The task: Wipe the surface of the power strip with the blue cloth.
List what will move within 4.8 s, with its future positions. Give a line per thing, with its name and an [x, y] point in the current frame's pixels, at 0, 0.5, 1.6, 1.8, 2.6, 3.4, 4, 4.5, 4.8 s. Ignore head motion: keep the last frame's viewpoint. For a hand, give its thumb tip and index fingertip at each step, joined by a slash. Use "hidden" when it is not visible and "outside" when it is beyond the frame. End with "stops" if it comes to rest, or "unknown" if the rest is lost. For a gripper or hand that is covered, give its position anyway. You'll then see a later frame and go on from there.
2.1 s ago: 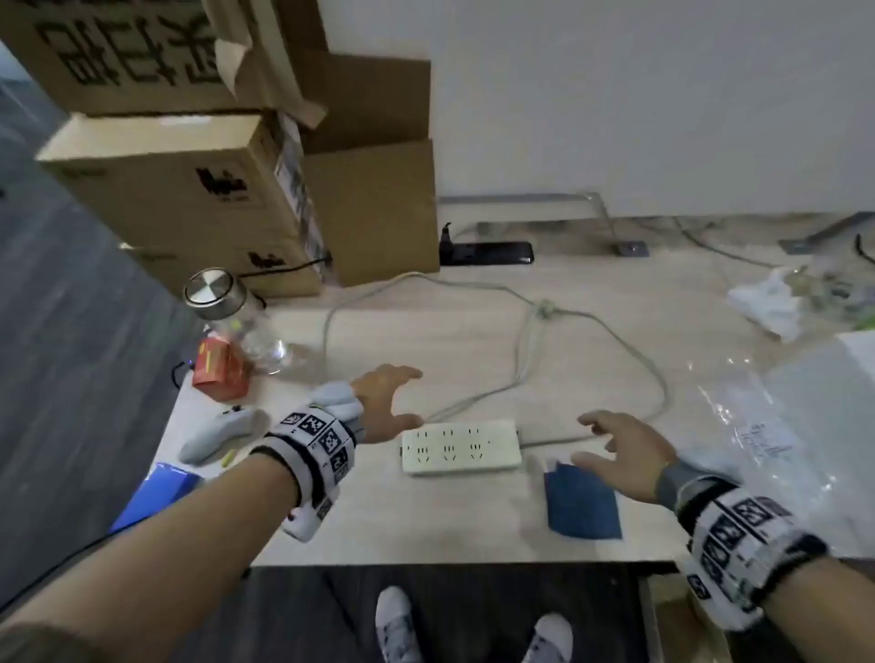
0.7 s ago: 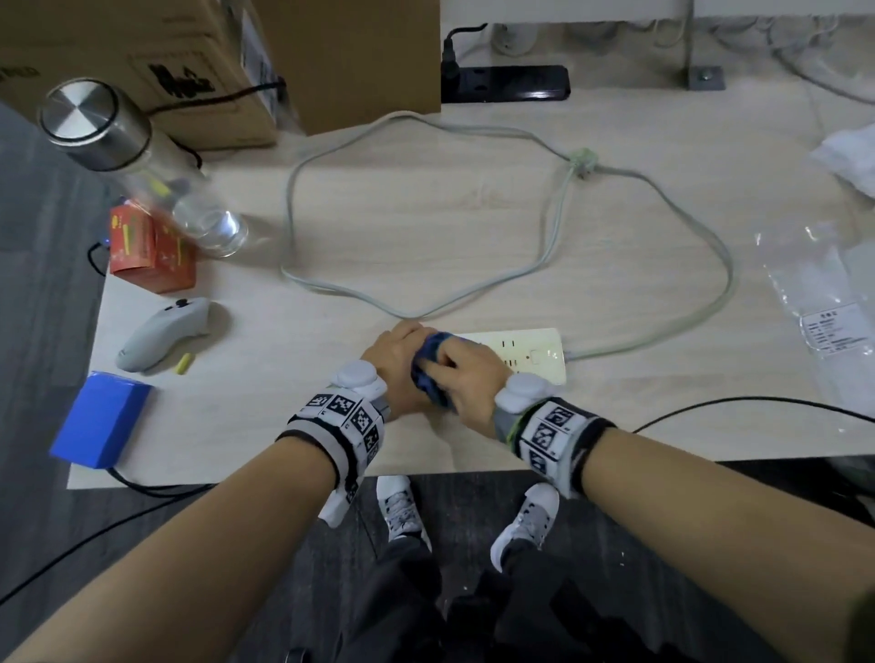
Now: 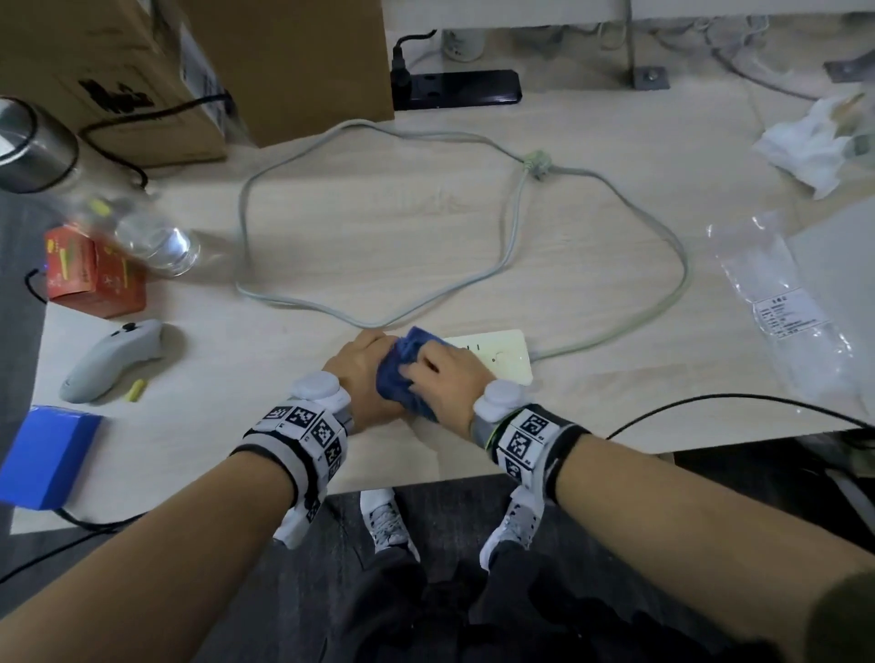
blue cloth: [407, 370] [414, 371] [455, 364] [409, 369] [496, 359] [490, 364] [518, 359] [517, 336] [523, 335]
left hand: [412, 405]/[404, 355] [416, 406]/[400, 367] [416, 407]/[405, 350] [416, 407]/[405, 349] [411, 407]/[404, 352] [408, 409]/[404, 354] [414, 409]/[409, 358] [381, 340]/[388, 395] [391, 360]/[364, 357]
right hand: [429, 400]/[416, 376] [427, 405]/[397, 382] [468, 407]/[433, 368] [428, 408]/[389, 376] [518, 394]/[486, 350] [498, 400]/[475, 359] [558, 392]/[510, 344] [543, 339]/[516, 331] [555, 341]/[528, 325]

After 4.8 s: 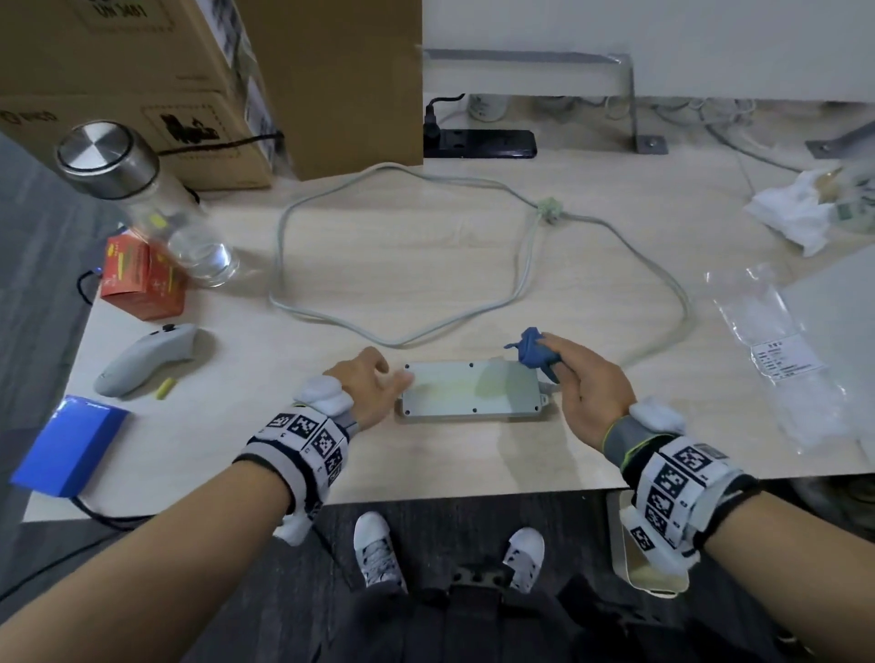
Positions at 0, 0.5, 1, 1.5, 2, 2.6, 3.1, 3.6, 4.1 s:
blue cloth: [536, 353] [454, 397] [515, 385] [473, 385] [424, 391] [429, 389] [475, 382] [515, 384] [468, 387]
left hand: [409, 373]/[383, 371] [418, 434]/[419, 368] [416, 428]/[416, 366] [416, 429]/[413, 370] [421, 427]/[417, 371] [421, 428]/[417, 373] [417, 427]/[413, 364] [418, 425]/[415, 362] [423, 427]/[420, 368]
right hand: [564, 363]/[539, 347] [468, 409]/[456, 397] [528, 408]/[518, 377] [482, 419]/[470, 381] [442, 429]/[417, 391] [440, 421]/[415, 385] [478, 414]/[460, 372] [533, 413]/[524, 384] [494, 422]/[460, 387]

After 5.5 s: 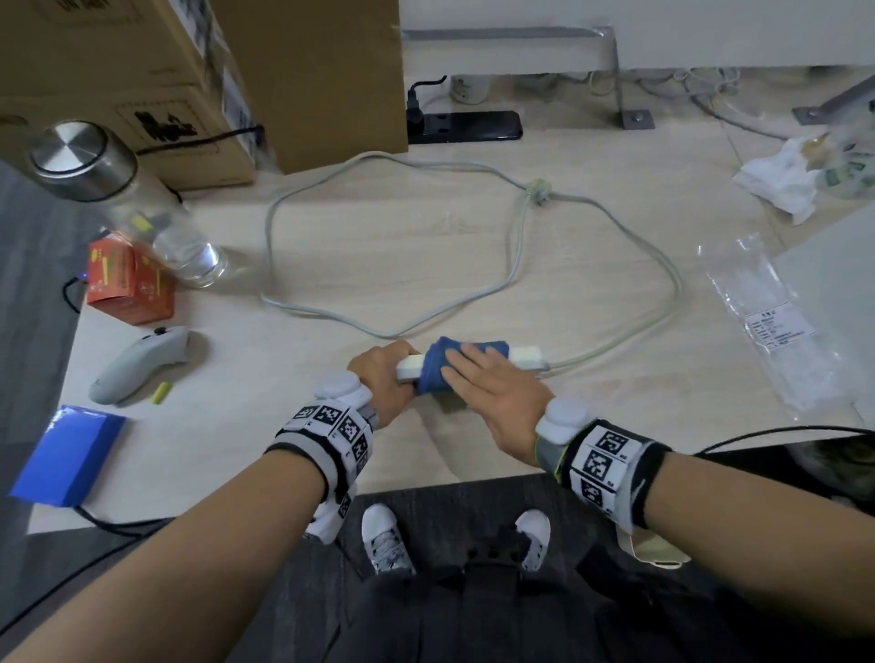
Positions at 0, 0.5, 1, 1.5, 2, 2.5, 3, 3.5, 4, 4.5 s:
blue cloth: [454, 364] [502, 363] [460, 364] [440, 369] [522, 352] [489, 366] [428, 375] [498, 373] [474, 382] [512, 356]
left hand: [421, 383]/[416, 366] [427, 388]/[420, 363] [425, 387]/[417, 367] [421, 387]/[416, 368] [431, 380]/[420, 358] [429, 419]/[414, 346] [428, 403]/[416, 346] [424, 409]/[415, 346] [423, 411]/[415, 346] [416, 366]/[413, 356]
right hand: [482, 407]/[449, 369] [529, 386]/[515, 351] [493, 389]/[472, 361] [477, 401]/[457, 379] [548, 355]/[531, 336] [513, 398]/[503, 366] [437, 421]/[430, 383] [500, 403]/[493, 382] [495, 413]/[476, 372] [533, 359]/[514, 350]

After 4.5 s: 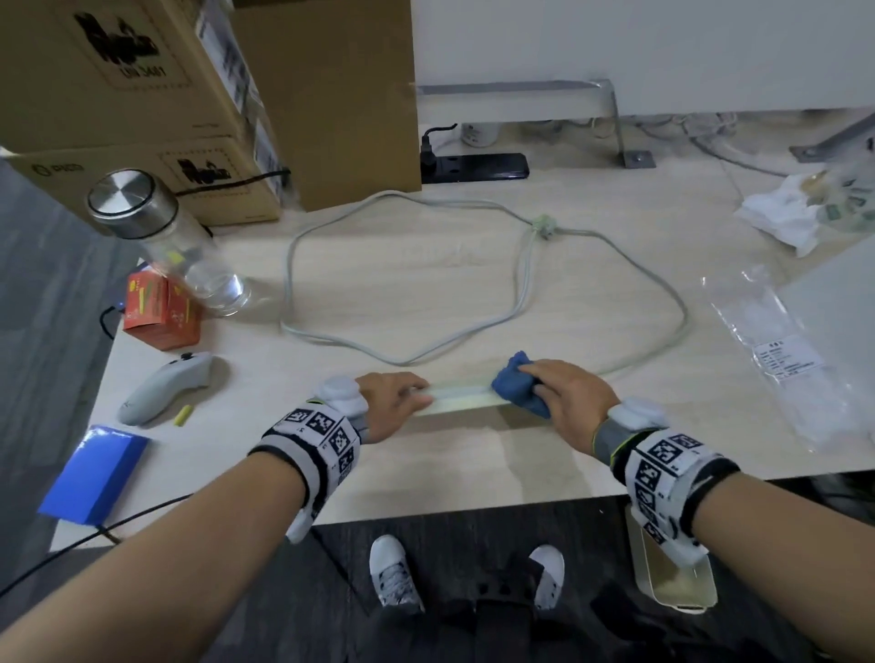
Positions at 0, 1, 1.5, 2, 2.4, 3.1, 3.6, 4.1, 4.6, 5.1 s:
white power strip with cord: [473, 396] [467, 381] [482, 376] [473, 383] [471, 385] [466, 397] [458, 412] [463, 433] [468, 416] [485, 420]
blue cloth: [520, 384] [480, 374] [413, 380] [491, 375] [487, 377] [528, 415] [582, 382] [520, 382] [430, 421] [609, 381]
left hand: [427, 392]/[424, 382] [420, 397]/[422, 379] [400, 399]/[412, 388] [422, 400]/[424, 380] [422, 401]/[421, 379] [415, 398]/[400, 390] [385, 448]/[413, 409] [421, 483]/[411, 412] [417, 469]/[408, 419] [490, 454]/[468, 384]
right hand: [540, 386]/[522, 378] [511, 396]/[490, 378] [434, 403]/[410, 366] [527, 409]/[500, 386] [520, 411]/[496, 387] [550, 411]/[538, 401] [600, 379]/[584, 365] [546, 381]/[528, 354] [446, 472]/[429, 455] [639, 371]/[617, 368]

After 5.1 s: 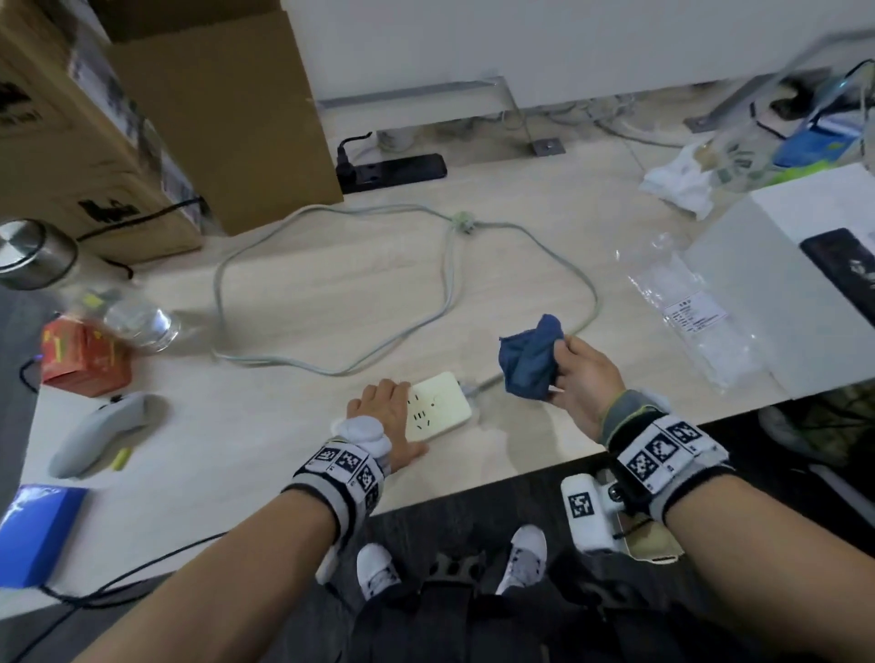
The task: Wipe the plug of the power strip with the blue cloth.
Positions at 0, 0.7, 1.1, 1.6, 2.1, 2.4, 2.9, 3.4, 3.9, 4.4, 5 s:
white power strip with cord: [418, 413] [452, 335] [428, 354] [372, 389] [404, 334] [431, 353] [381, 424] [350, 446] [350, 436] stops
blue cloth: [530, 358] [511, 275] [539, 277] [546, 241] [472, 242] [501, 259] [584, 244] [579, 251] [493, 230] [550, 161] [577, 116]
left hand: [432, 445]/[407, 381] [447, 376]/[417, 310] [433, 394]/[419, 324] [397, 421]/[384, 349] [427, 374]/[398, 297] [439, 385]/[419, 302] [384, 463]/[400, 382] [348, 463]/[383, 392] [454, 363]/[445, 322] [452, 277]/[444, 344] [342, 269]/[363, 280]
right hand: [554, 345]/[536, 345] [523, 257]/[512, 266] [530, 214]/[544, 263] [608, 176]/[554, 222] [492, 219]/[469, 227] [479, 218]/[481, 249] [546, 236]/[552, 246] [574, 167]/[562, 231] [497, 158]/[503, 213] [545, 91]/[561, 139] [595, 37]/[598, 89]

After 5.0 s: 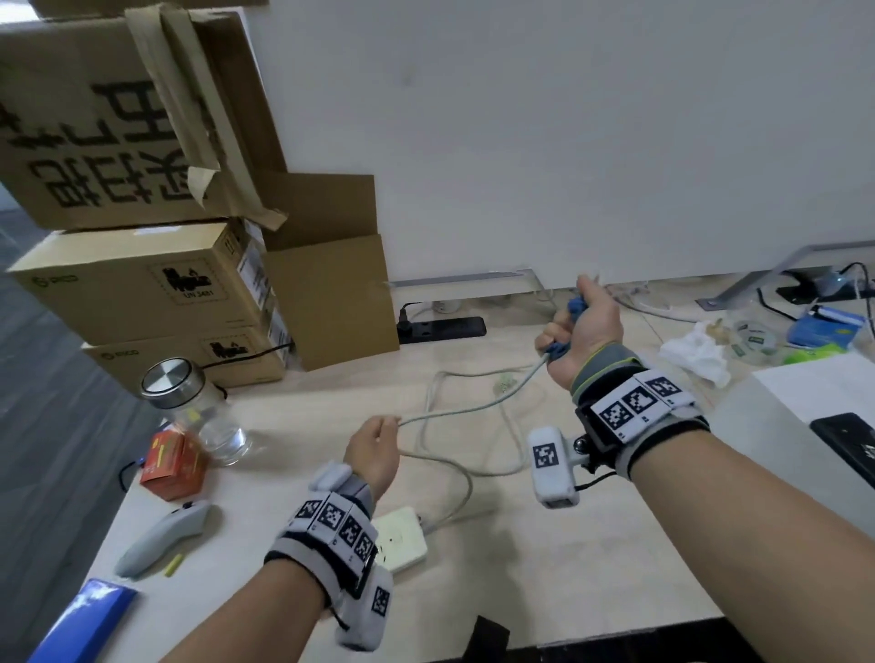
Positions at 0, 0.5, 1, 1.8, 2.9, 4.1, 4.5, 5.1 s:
blue cloth: [567, 325] [488, 365] [530, 344] [535, 344] [513, 374] [504, 400] [513, 411] [480, 436]
left hand: [389, 416]/[404, 426] [444, 394]/[438, 409] [367, 424]/[360, 439] [368, 441]/[369, 445] [459, 443]/[469, 444] [483, 414]/[484, 450] [481, 490]/[468, 503] [462, 423]/[475, 424]
right hand: [577, 279]/[579, 312] [490, 313]/[491, 346] [530, 294]/[530, 329] [543, 296]/[536, 329] [524, 325]/[520, 360] [493, 358]/[496, 387] [491, 373]/[498, 404] [479, 387]/[454, 415]

